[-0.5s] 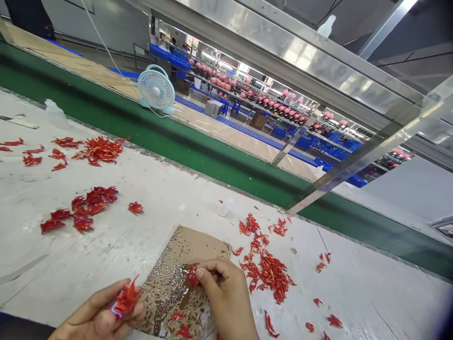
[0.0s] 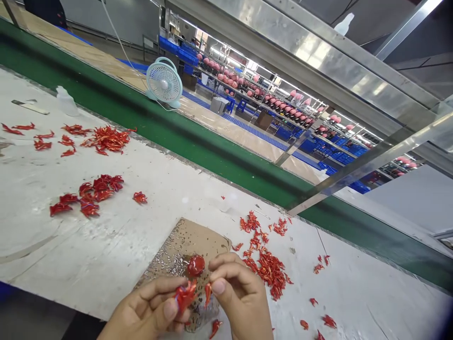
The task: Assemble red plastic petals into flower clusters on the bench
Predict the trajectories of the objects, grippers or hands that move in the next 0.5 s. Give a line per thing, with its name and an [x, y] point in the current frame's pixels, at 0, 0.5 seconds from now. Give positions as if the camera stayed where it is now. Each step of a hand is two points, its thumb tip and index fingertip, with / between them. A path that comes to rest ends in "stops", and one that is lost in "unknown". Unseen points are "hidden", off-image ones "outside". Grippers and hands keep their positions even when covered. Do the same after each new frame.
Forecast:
red plastic petal: [208, 293] [216, 322]
right hand: [211, 285]/[209, 283] [222, 328]/[219, 317]

